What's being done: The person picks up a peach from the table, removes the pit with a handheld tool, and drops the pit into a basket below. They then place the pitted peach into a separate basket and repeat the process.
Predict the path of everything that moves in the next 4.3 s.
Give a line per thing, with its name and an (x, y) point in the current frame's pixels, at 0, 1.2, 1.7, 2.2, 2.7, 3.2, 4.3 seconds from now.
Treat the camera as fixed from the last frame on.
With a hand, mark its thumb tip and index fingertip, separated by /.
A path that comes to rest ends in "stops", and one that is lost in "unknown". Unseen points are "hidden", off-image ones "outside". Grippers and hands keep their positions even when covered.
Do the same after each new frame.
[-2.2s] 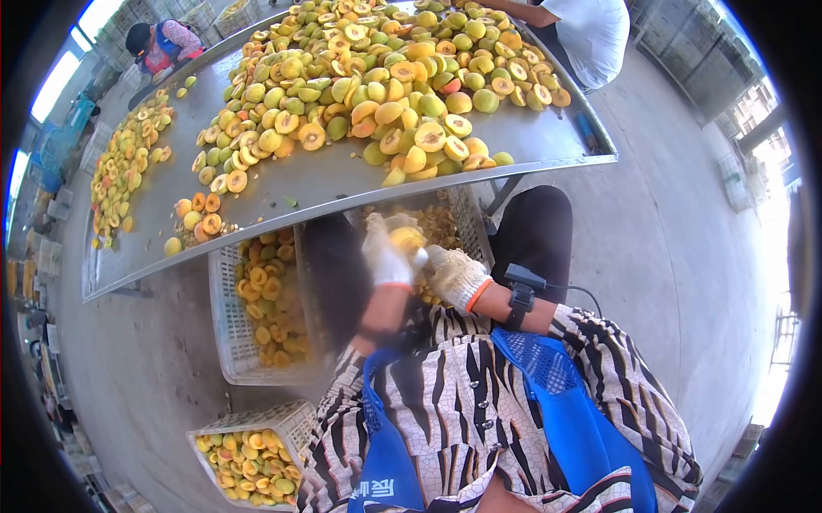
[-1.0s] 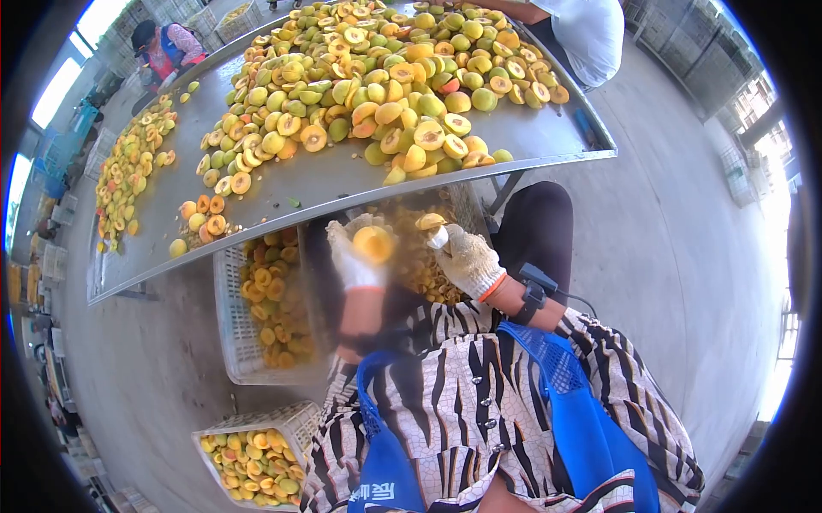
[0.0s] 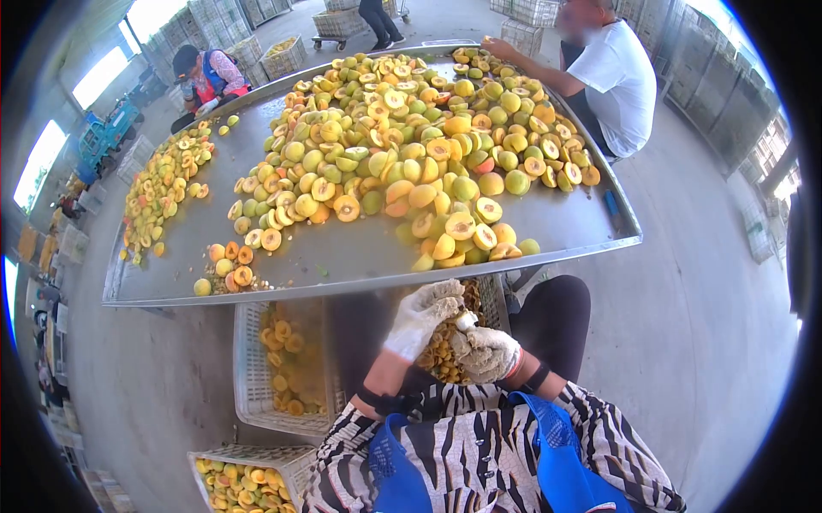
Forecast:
pitting tool with white-wrapped shaft: (466, 322) (456, 335) (445, 342) (455, 329) (499, 307) (452, 342) (428, 359)
yellow peach half: hidden (408, 326) (391, 336) hidden hidden hidden hidden
yellow-orange peach half: hidden hidden hidden (428, 251) (435, 261) (409, 327) (409, 343)
left hand: (455, 303)/(455, 288) (383, 300)/(409, 302) (367, 310)/(396, 305) (378, 278)/(362, 261) (435, 270)/(429, 250) (386, 308)/(410, 302) (375, 318)/(408, 321)
right hand: (471, 333)/(446, 335) (437, 351)/(445, 337) (433, 360)/(442, 345) (442, 344)/(450, 338) (480, 320)/(482, 307) (438, 358)/(445, 334) (422, 378)/(429, 360)

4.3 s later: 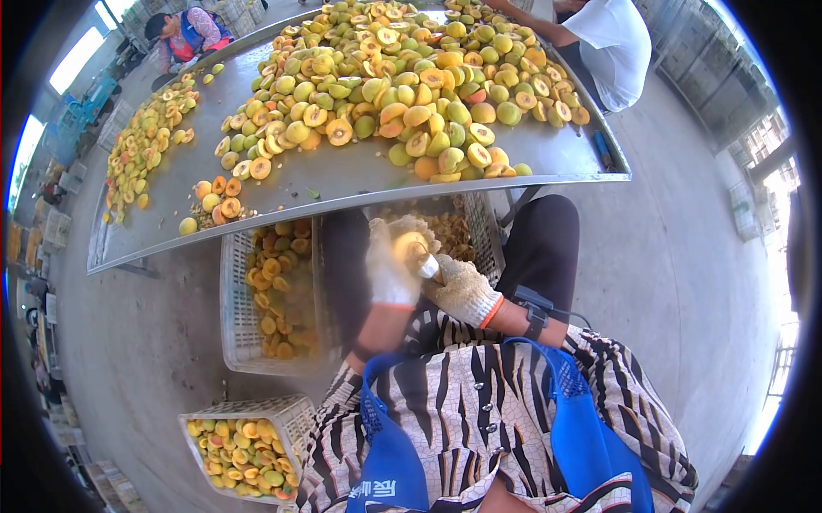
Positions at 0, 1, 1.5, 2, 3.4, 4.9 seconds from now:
pitting tool with white-wrapped shaft: (429, 267) (445, 272) (471, 219) (473, 231) (427, 243) (441, 256)
yellow-orange peach half: (410, 248) (429, 246) hidden hidden hidden hidden
yellow peach half: hidden hidden hidden (396, 110) (411, 226) (434, 234)
left hand: (374, 221)/(408, 224) (407, 212)/(437, 220) (284, 212)/(265, 203) (417, 156)/(390, 115) (389, 206)/(405, 201) (436, 205)/(444, 215)
right hand: (424, 286)/(430, 269) (448, 279)/(440, 290) (464, 237)/(460, 241) (461, 245)/(461, 252) (416, 264)/(429, 254) (432, 271)/(426, 265)

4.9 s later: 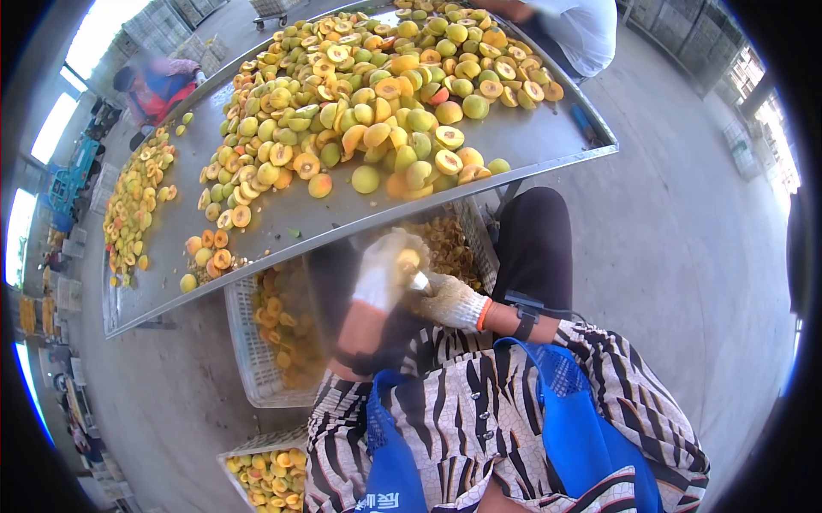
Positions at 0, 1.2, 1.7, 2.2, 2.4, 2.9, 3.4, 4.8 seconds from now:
pitting tool with white-wrapped shaft: (420, 281) (418, 271) (432, 259) (434, 267) (435, 267) (411, 267) (417, 274) (428, 278)
yellow peach half: (407, 262) (366, 257) hidden hidden hidden hidden hidden hidden
yellow-green peach half: (365, 180) (365, 180) (365, 180) (354, 187) (348, 190) (382, 252) (396, 261) (411, 260)
left hand: (404, 232)/(415, 240) (335, 238)/(358, 239) (303, 202)/(287, 193) (373, 182)/(358, 164) (336, 186)/(340, 175) (350, 236)/(375, 231) (373, 249)/(388, 234) (380, 241)/(405, 239)
right hand: (412, 298)/(407, 291) (415, 292)/(421, 283) (424, 272)/(429, 269) (425, 281)/(430, 279) (427, 282)/(432, 278) (405, 288)/(414, 274) (414, 294)/(419, 275) (424, 302)/(423, 304)

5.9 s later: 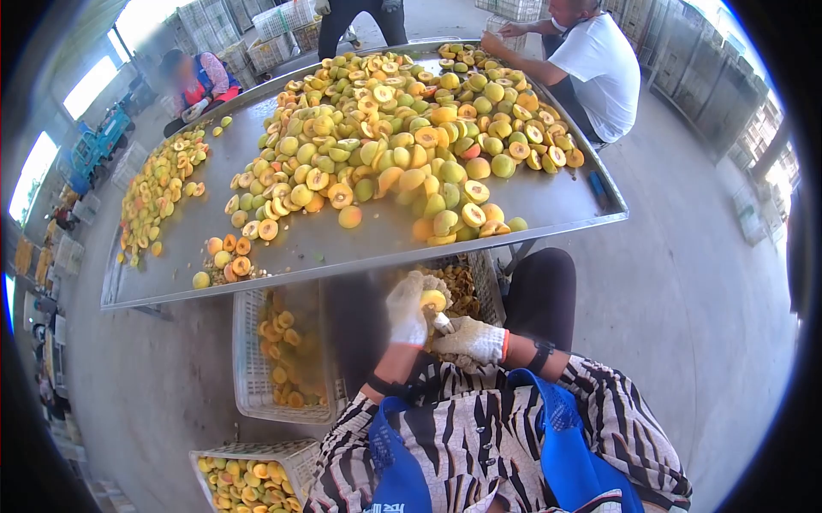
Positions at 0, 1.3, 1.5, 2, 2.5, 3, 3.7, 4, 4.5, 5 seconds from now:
pitting tool with white-wrapped shaft: (442, 323) (438, 329) (438, 321) (435, 298) (441, 303) (433, 306) (436, 324) (436, 330) (443, 336) (451, 317)
yellow-green peach half: (433, 301) (418, 299) (380, 289) hidden hidden hidden hidden hidden hidden hidden
orange blushed peach half: (349, 217) (349, 217) (349, 217) (349, 217) (358, 216) (402, 285) (423, 307) (426, 307) (432, 315) (425, 289)
left hand: (417, 274)/(426, 278) (402, 272)/(414, 278) (351, 269)/(370, 271) (327, 233)/(309, 227) (362, 213)/(347, 206) (377, 262)/(401, 263) (400, 279)/(417, 284) (414, 282)/(425, 285) (416, 283)/(439, 294) (415, 261)/(428, 268)
right hand: (433, 341)/(437, 350) (437, 345)/(439, 336) (443, 331)/(446, 321) (433, 307)/(439, 297) (438, 313)/(443, 299) (426, 325)/(433, 310) (427, 342)/(428, 331) (428, 353)/(428, 354) (440, 342)/(445, 361) (451, 318)/(457, 343)

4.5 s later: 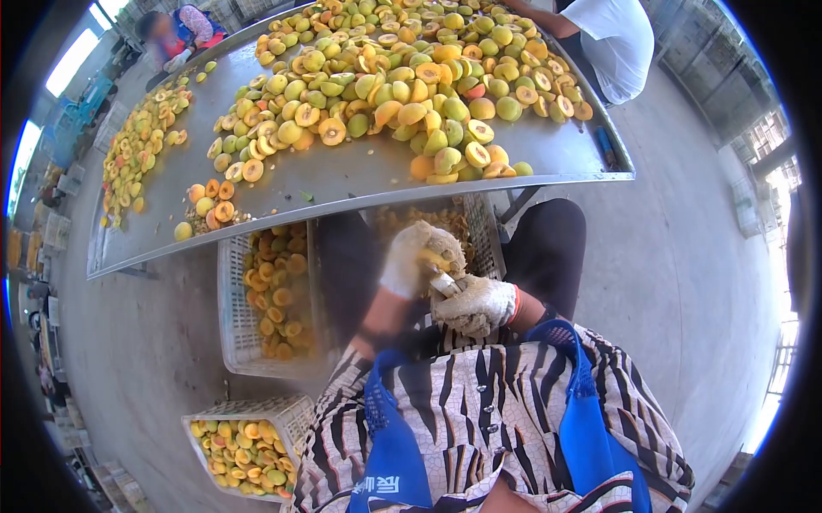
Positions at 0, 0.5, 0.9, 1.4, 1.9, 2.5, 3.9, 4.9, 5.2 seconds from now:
pitting tool with white-wrapped shaft: (444, 285) (453, 263) (453, 225) (454, 229) (451, 216) (421, 231) (436, 243) (436, 257) (431, 264)
orange blushed peach half: (433, 260) (425, 231) hidden hidden hidden hidden hidden hidden hidden
yellow-orange peach half: (333, 131) (333, 131) (333, 131) (343, 152) (359, 182) (399, 217) (420, 224) (431, 235) (426, 246)
left hand: (416, 224)/(442, 237) (415, 200)/(429, 208) (290, 178)/(268, 168) (347, 131)/(332, 117) (331, 161)/(357, 158) (375, 195)/(394, 188) (403, 198)/(418, 200) (421, 208)/(438, 216) (423, 219)/(437, 229)
right hand: (442, 291)/(446, 312) (453, 264)/(460, 292) (446, 244)/(441, 255) (443, 248)/(439, 249) (445, 231)/(455, 220) (421, 251)/(429, 242) (441, 260)/(435, 247) (433, 276)/(431, 272) (425, 287)/(431, 293)

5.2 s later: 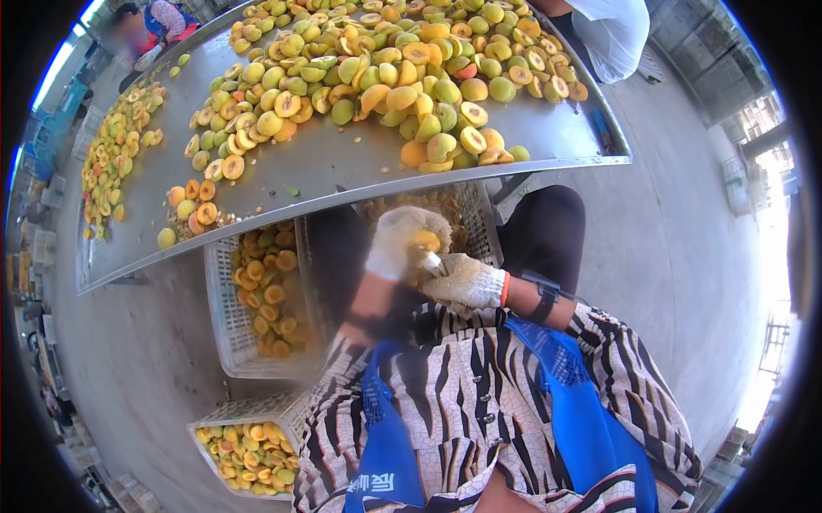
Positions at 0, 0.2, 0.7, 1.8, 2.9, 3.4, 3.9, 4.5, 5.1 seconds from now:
pitting tool with white-wrapped shaft: (432, 263) (427, 262) (430, 270) (447, 238) (436, 235) (440, 240) (448, 245) (444, 252) (432, 247)
green peach half: (343, 112) (343, 112) (343, 112) (342, 103) (411, 221) (421, 227) (435, 224) (429, 236) (418, 230)
left hand: (422, 215)/(436, 225) (407, 211)/(428, 214) (399, 213)/(419, 215) (358, 123)/(346, 101) (390, 197)/(409, 194) (404, 202)/(421, 199) (427, 207)/(436, 205) (413, 200)/(434, 214) (395, 203)/(409, 207)
right hand: (426, 287)/(433, 292) (424, 282)/(427, 288) (433, 277)/(432, 296) (438, 253)/(444, 256) (434, 252)/(435, 244) (450, 256)/(441, 248) (455, 264)/(446, 256) (446, 271)/(434, 266) (427, 272)/(423, 272)

